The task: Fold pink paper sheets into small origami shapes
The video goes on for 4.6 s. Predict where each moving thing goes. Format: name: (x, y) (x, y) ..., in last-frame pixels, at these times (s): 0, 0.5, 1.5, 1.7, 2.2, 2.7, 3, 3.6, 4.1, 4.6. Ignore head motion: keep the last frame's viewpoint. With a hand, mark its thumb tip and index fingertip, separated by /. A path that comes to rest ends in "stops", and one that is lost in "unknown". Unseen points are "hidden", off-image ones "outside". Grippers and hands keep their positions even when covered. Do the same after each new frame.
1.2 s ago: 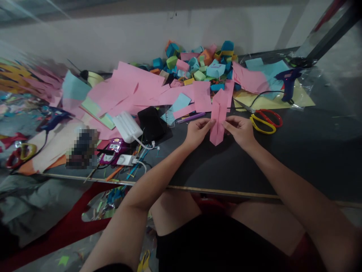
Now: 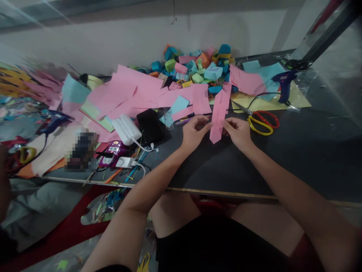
left hand: (212, 123)/(208, 120) (216, 127)/(210, 121) (207, 120)/(209, 117) (204, 122)/(210, 120) (204, 119)/(206, 125) (205, 121)/(208, 122) (208, 119)/(207, 125) (206, 118)/(208, 119) (205, 118)/(205, 110) (209, 120)/(209, 116)

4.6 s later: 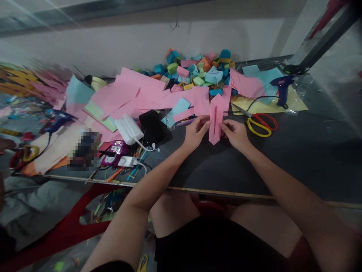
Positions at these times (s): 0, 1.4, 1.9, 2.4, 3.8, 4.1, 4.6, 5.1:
folded pink origami paper: (215, 120) (214, 122) (215, 132) (216, 139) (219, 143) (222, 145) (216, 141) (217, 145)
left hand: (210, 121)/(209, 118) (211, 125)/(210, 121) (211, 131)/(210, 124) (207, 134)/(215, 129) (208, 140)/(214, 139) (216, 144)/(217, 141) (209, 136)/(211, 137) (215, 150)/(212, 143)
right hand: (218, 123)/(218, 127) (218, 125)/(218, 124) (220, 130)/(213, 126) (220, 133)/(213, 133) (226, 136)/(222, 139) (226, 143)/(222, 143) (222, 144)/(219, 146) (219, 147)/(219, 148)

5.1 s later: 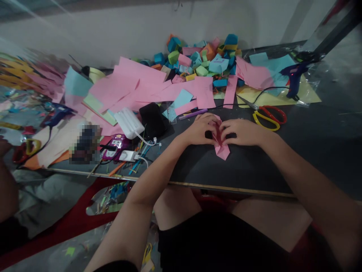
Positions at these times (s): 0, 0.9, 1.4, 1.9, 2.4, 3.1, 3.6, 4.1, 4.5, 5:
folded pink origami paper: (221, 139) (222, 134) (223, 137) (225, 144) (226, 153) (226, 146) (221, 127) stops
left hand: (218, 144)/(216, 137) (221, 141)/(216, 145) (219, 147)/(217, 150) (215, 155)/(216, 154) (219, 161)/(213, 157) (221, 154)/(216, 154) (222, 149)/(209, 149) (220, 132)/(206, 137) (224, 133)/(209, 138) (218, 132)/(209, 139)
right hand: (222, 141)/(222, 143) (227, 142)/(226, 146) (230, 146)/(229, 151) (233, 154)/(228, 152) (231, 158)/(226, 150) (234, 157)/(225, 147) (229, 140)/(222, 135) (222, 136)/(224, 120) (222, 139)/(227, 122) (221, 139)/(222, 136)

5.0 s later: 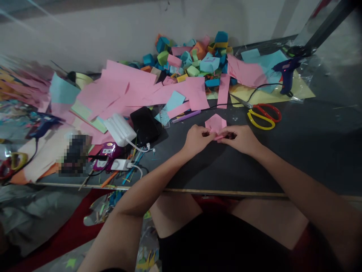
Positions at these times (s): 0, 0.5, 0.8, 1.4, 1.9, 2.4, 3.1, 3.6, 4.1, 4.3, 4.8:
folded pink origami paper: (216, 127) (217, 126) (219, 125) (217, 127) (217, 126) (217, 127) (218, 127) (219, 127) (221, 129) (222, 139) (221, 138)
left hand: (213, 133)/(205, 141) (215, 132)/(212, 126) (216, 137)/(212, 137) (217, 139)/(213, 139) (218, 139)/(214, 137) (217, 138)/(215, 136) (219, 140)/(216, 136) (217, 138)/(216, 138) (214, 139)/(214, 137) (204, 133)/(208, 138) (209, 134)/(212, 135)
right hand: (217, 140)/(217, 137) (219, 137)/(219, 137) (218, 137)/(218, 137) (220, 138)/(220, 140) (219, 137)/(219, 138) (219, 137)/(219, 138) (220, 137)/(219, 135) (220, 137)/(222, 139) (223, 137)/(222, 136) (229, 128)/(223, 122) (224, 133)/(219, 132)

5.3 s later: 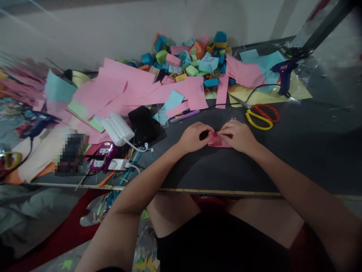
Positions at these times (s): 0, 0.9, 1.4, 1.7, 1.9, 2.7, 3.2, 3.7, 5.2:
folded pink origami paper: (218, 139) (215, 127) (213, 128) (214, 127) (214, 128) (217, 129) (219, 135) (216, 135) (214, 142)
left hand: (211, 135)/(213, 133) (213, 140)/(207, 137) (214, 140)/(209, 138) (215, 140)/(210, 138) (216, 142)/(211, 139) (209, 139)/(212, 139) (202, 137)/(210, 136) (210, 137)/(213, 137) (212, 146)/(210, 141)
right hand: (219, 133)/(215, 136) (215, 137)/(216, 139) (217, 137)/(219, 141) (218, 136)/(220, 141) (217, 138)/(219, 141) (218, 141)/(215, 131) (222, 133)/(219, 121) (225, 131)/(216, 131) (216, 143)/(214, 145)

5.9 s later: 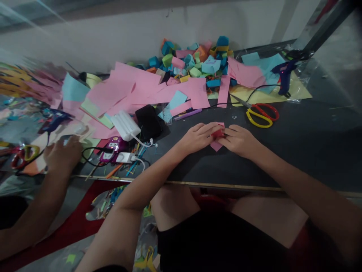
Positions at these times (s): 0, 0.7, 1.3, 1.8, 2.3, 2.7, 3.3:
folded pink origami paper: (217, 136) (219, 139) (216, 138) (217, 139) (215, 135) (215, 133) (213, 127)
left hand: (211, 136)/(215, 137) (209, 141)/(213, 139) (207, 141)/(210, 140) (213, 151)/(212, 140) (215, 144)/(210, 137) (215, 141)/(213, 133) (207, 129)/(206, 133)
right hand: (221, 136)/(219, 140) (223, 142)/(219, 142) (218, 152)/(215, 141) (215, 153)/(214, 144) (227, 141)/(216, 135) (225, 138)/(219, 135) (218, 133)/(208, 113)

